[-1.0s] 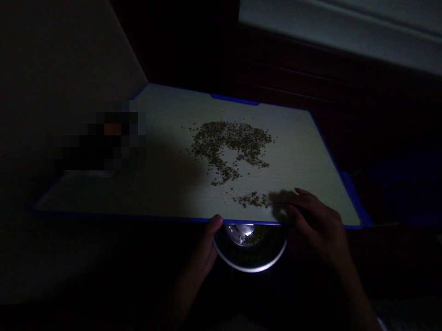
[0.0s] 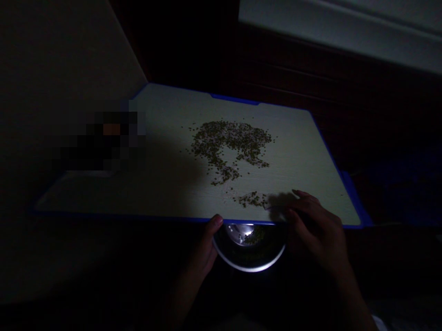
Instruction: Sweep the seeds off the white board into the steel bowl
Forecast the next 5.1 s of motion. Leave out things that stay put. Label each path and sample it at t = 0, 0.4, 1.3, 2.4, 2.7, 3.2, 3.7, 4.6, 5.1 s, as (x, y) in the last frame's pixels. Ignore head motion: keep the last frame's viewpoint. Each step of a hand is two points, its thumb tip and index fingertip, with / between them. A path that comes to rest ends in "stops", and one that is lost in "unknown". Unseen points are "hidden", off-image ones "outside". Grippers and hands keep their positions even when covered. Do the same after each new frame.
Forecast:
small metal spoon: (282, 209) (281, 199) (281, 207) (278, 209) (278, 204) (279, 196) (281, 190) (278, 184) (278, 190)
right hand: (288, 215)/(284, 211) (290, 209)/(285, 202) (290, 212)/(283, 208) (286, 215)/(280, 211) (285, 212)/(280, 207) (288, 205)/(282, 198) (287, 199)/(284, 195) (286, 192)/(281, 190) (286, 198)/(279, 194)

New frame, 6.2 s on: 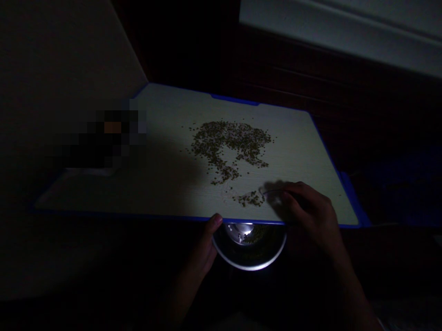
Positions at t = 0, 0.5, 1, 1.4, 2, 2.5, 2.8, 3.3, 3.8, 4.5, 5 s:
small metal spoon: (277, 190) (279, 193) (278, 190) (277, 193) (280, 202) (282, 196) (282, 196) (285, 198) (282, 206) (278, 217) (281, 199)
right hand: (284, 197)/(278, 194) (287, 199)/(282, 197) (284, 197)/(279, 193) (284, 200)/(278, 197) (290, 207)/(285, 204) (290, 204)/(285, 198) (291, 204)/(285, 199) (294, 205)/(290, 202) (291, 212)/(286, 207) (287, 226)/(282, 222) (288, 209)/(283, 201)

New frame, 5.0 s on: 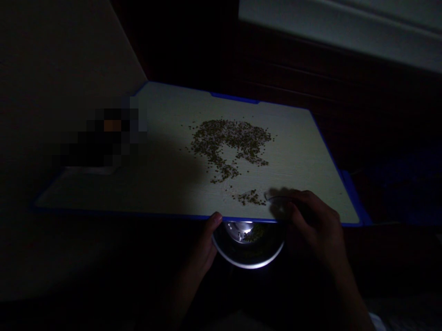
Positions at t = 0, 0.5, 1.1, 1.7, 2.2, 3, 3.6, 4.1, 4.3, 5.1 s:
small metal spoon: (281, 198) (279, 196) (278, 197) (281, 206) (278, 211) (276, 208) (279, 200) (277, 206) (276, 211) (273, 215)
right hand: (288, 207)/(283, 200) (289, 203)/(282, 200) (286, 203)/(281, 202) (288, 212)/(284, 209) (285, 217)/(278, 214) (284, 216)/(279, 212) (286, 209)/(280, 202) (284, 214)/(278, 211) (284, 218)/(278, 214) (283, 222)/(276, 219)

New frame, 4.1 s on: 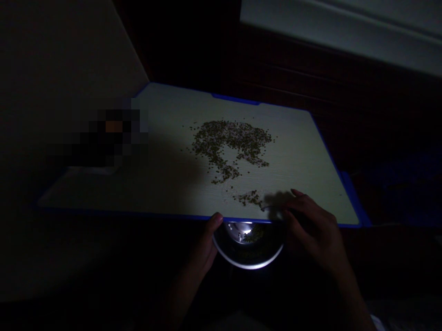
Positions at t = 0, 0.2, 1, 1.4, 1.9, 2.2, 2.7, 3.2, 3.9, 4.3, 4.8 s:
small metal spoon: (278, 207) (277, 211) (274, 216) (277, 204) (277, 198) (276, 202) (278, 197) (276, 199) (272, 216) (271, 218) (275, 197)
right hand: (285, 215)/(279, 211) (285, 218)/(278, 215) (283, 223)/(277, 220) (284, 213)/(278, 207) (284, 207)/(279, 200) (284, 210)/(277, 205) (285, 206)/(279, 199) (284, 209)/(277, 201) (281, 223)/(276, 220) (281, 225)/(274, 223) (282, 207)/(276, 202)

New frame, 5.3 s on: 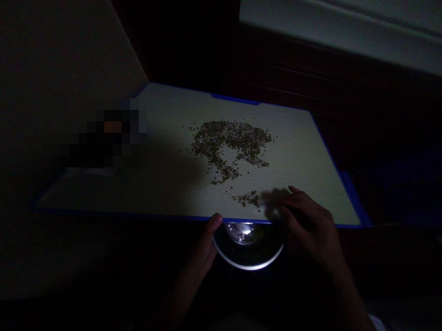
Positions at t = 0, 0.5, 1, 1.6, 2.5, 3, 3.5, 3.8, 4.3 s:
small metal spoon: (274, 203) (274, 202) (274, 205) (273, 211) (273, 203) (267, 211) (271, 210) (269, 213) (262, 215)
right hand: (282, 212)/(276, 208) (281, 210)/(275, 205) (281, 212)/(276, 211) (282, 217)/(277, 216) (281, 210)/(276, 208) (274, 217)/(269, 217) (279, 217)/(273, 216) (278, 220)/(273, 218) (271, 224)/(264, 220)

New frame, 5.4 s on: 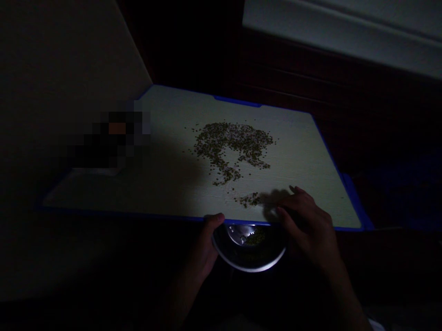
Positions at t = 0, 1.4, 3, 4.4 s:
small metal spoon: (270, 205) (282, 202) (274, 211) (272, 200)
left hand: (224, 213)/(227, 219) (225, 208)/(228, 209) stops
right hand: (280, 213)/(274, 210) (288, 207)/(283, 205) (285, 216)/(280, 212) (278, 208)/(272, 204)

